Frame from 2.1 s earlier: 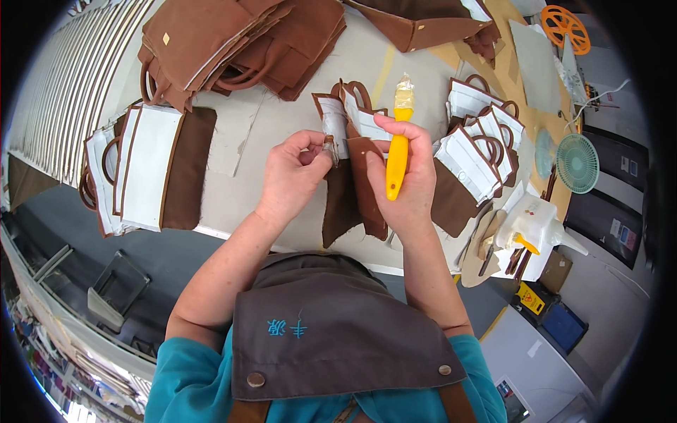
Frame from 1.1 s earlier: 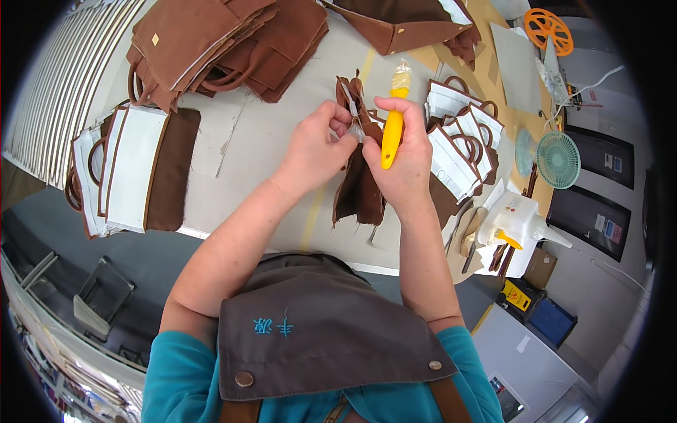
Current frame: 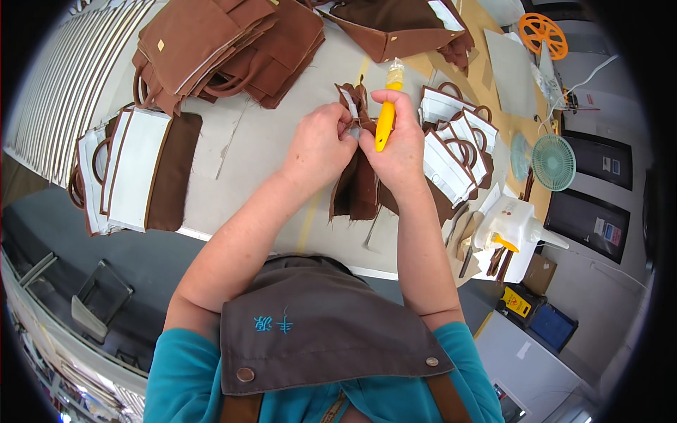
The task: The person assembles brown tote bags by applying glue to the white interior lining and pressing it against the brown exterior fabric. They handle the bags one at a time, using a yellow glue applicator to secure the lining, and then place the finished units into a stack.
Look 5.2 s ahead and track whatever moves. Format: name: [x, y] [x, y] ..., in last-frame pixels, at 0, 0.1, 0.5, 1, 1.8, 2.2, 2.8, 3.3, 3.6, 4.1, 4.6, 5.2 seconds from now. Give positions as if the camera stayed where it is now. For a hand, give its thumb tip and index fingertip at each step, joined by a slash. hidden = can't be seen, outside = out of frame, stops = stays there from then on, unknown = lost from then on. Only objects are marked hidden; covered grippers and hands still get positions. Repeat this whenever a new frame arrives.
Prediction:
yellow glue brush: [388, 106] [387, 105] [389, 102] [389, 99] [461, 90] [452, 72] [400, 138] [366, 146] [358, 150] [360, 133] [391, 142] [391, 143]
brown tote bag with white lining: [357, 153] [356, 153] [360, 154] [361, 154] [366, 151] [366, 151] [361, 158] [351, 164] stops
left hand: [345, 135]/[344, 125] [346, 134]/[346, 124] [348, 133]/[350, 123] [348, 130]/[350, 124] [355, 123]/[358, 116] [355, 124]/[358, 116] [340, 139]/[342, 129] [306, 143]/[312, 132] [299, 149]/[306, 133] [298, 161]/[310, 146] [324, 168]/[333, 152] [339, 160]/[343, 147]
right hand: [365, 131]/[379, 98] [365, 132]/[377, 98] [365, 128]/[378, 94] [371, 127]/[376, 95] [443, 75]/[434, 83] [423, 66]/[425, 60] [352, 149]/[388, 128] [321, 168]/[354, 142] [318, 171]/[347, 146] [322, 152]/[351, 129] [363, 156]/[379, 136] [352, 156]/[380, 135]

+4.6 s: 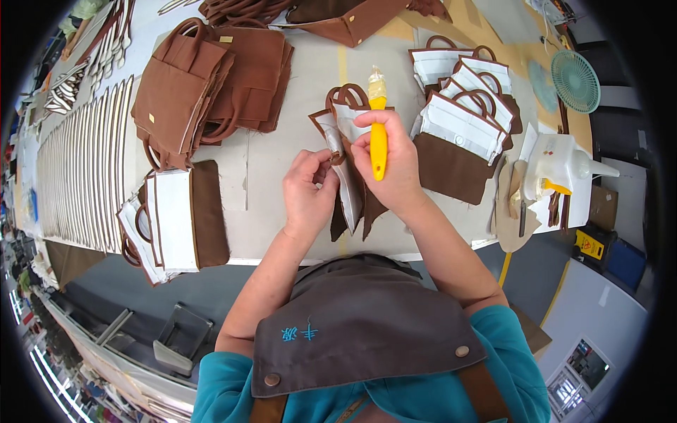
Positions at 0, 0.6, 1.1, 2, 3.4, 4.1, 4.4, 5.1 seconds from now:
yellow glue brush: [378, 125] [375, 126] [387, 122] [363, 118] [376, 123] [404, 94] [388, 79] [484, 87]
brown tote bag with white lining: [353, 167] [352, 164] [357, 163] [341, 167] [346, 165] [375, 163] [363, 159] [361, 146]
left hand: [329, 172]/[331, 154] [340, 160]/[339, 146] [340, 159]/[337, 147] [319, 159]/[315, 148] [331, 159]/[326, 147] [360, 127]/[365, 115] [343, 117]/[344, 111] [356, 101]/[353, 95]
right hand: [357, 149]/[362, 124] [342, 154]/[361, 124] [363, 149]/[372, 120] [350, 146]/[345, 119] [358, 150]/[362, 119] [375, 123]/[394, 88] [361, 111]/[374, 78] [463, 70]/[451, 78]

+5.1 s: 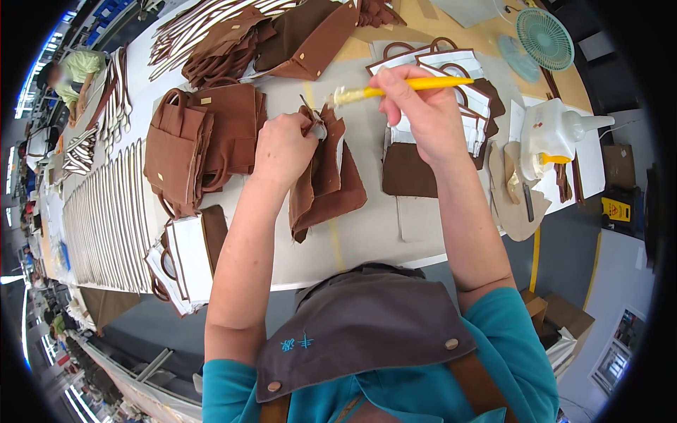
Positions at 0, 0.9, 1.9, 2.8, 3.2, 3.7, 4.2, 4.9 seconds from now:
yellow glue brush: [402, 87] [323, 96] [351, 102] [362, 101] [354, 127] [298, 154] [296, 152] [293, 150]
brown tote bag with white lining: [326, 171] [326, 173] [335, 174] [337, 177] [317, 199] [300, 208] stops
left hand: [311, 134]/[310, 129] [312, 131]/[312, 128] [318, 129]/[327, 125] [306, 135]/[315, 138] [296, 187]/[300, 178] [280, 209]/[282, 195] [281, 195]/[280, 186] [276, 191]/[274, 195]
right hand: [373, 80]/[369, 90] [305, 119]/[321, 117] [332, 115]/[340, 117] [346, 110]/[349, 108] [332, 158]/[343, 125] [294, 196]/[282, 159] stops

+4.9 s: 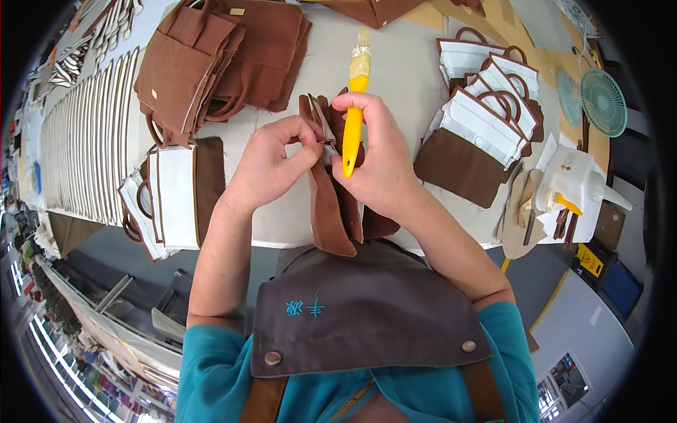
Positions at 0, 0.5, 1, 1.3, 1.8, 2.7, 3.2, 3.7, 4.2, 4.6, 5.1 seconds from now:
yellow glue brush: [355, 106] [366, 95] [411, 122] [396, 128] [489, 75] [397, 131] [419, 168] [396, 162] [399, 154] [415, 156] [428, 179]
brown tote bag with white lining: [336, 180] [345, 171] [343, 171] [343, 169] [357, 166] [344, 175] [309, 166] [303, 167] [308, 168] stops
left hand: [315, 148]/[310, 152] [321, 135]/[315, 140] [328, 130]/[319, 138] [332, 126]/[324, 135] [358, 111]/[347, 121] [337, 138]/[333, 122] [342, 166]/[344, 157] [349, 189]/[354, 169] [257, 182]/[248, 177] [262, 166]/[250, 163] [280, 153]/[273, 145]
right hand: [338, 155]/[342, 106] [346, 126]/[356, 92] [382, 107]/[388, 132] [353, 141]/[376, 141] [452, 102]/[464, 77] [359, 177]/[385, 119] [388, 191]/[408, 171] [377, 181]/[389, 164] [381, 173]/[389, 156] [394, 172]/[405, 155] [409, 186]/[419, 176]

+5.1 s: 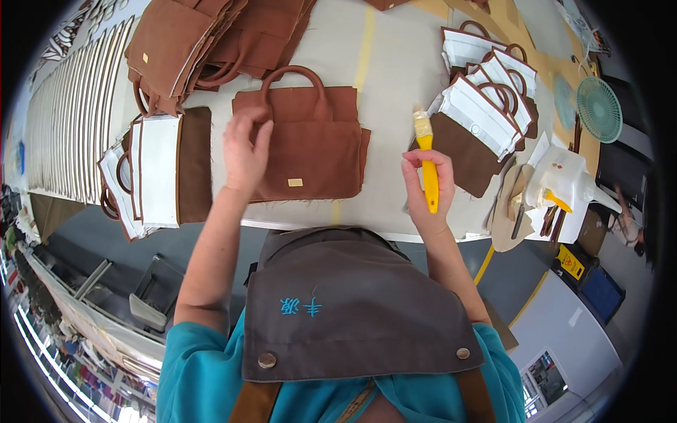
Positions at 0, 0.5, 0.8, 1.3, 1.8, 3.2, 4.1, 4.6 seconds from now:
yellow glue brush: [427, 159] [418, 154] [415, 151] [424, 135] [487, 161] [484, 117] [490, 129] [488, 125]
brown tote bag with white lining: [300, 143] [303, 150] [303, 161] [298, 173] [360, 125] [380, 63] stops
brown tote bag with white lining: [182, 37] [182, 37] [182, 37] [182, 37] [182, 37] [182, 37] [171, 15] [168, 24]
left hand: [272, 124]/[264, 116] [275, 91]/[265, 80] [264, 112]/[265, 104] [246, 134]/[255, 121] [287, 67]/[300, 60] [201, 93]/[146, 73] [148, 40]/[149, 36] [157, 52]/[167, 48]
right hand: [407, 165]/[418, 154] [398, 162]/[406, 152] [395, 156]/[402, 147] [405, 141]/[412, 133] [466, 160]/[479, 156] [465, 123]/[477, 114] [470, 131]/[483, 126] [468, 129]/[480, 124]

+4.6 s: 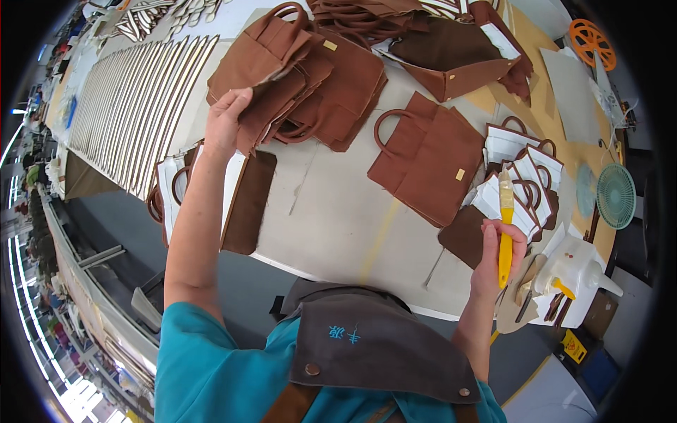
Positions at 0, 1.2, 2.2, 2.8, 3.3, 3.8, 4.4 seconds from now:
yellow glue brush: [506, 227] [448, 171] [318, 34] [316, 31] [315, 30] [324, 33] [332, 46]
left hand: [247, 91]/[256, 90] [216, 38]/[224, 35] [280, 64]/[274, 59] [264, 43]/[262, 44] [270, 44]/[266, 44] [283, 50]/[280, 48] [288, 88]/[285, 85]
right hand: [489, 229]/[500, 226] [409, 184]/[435, 171] [285, 55]/[305, 31] [285, 51]/[304, 26] [284, 49]/[303, 24] [289, 47]/[318, 24] [305, 62]/[322, 38]

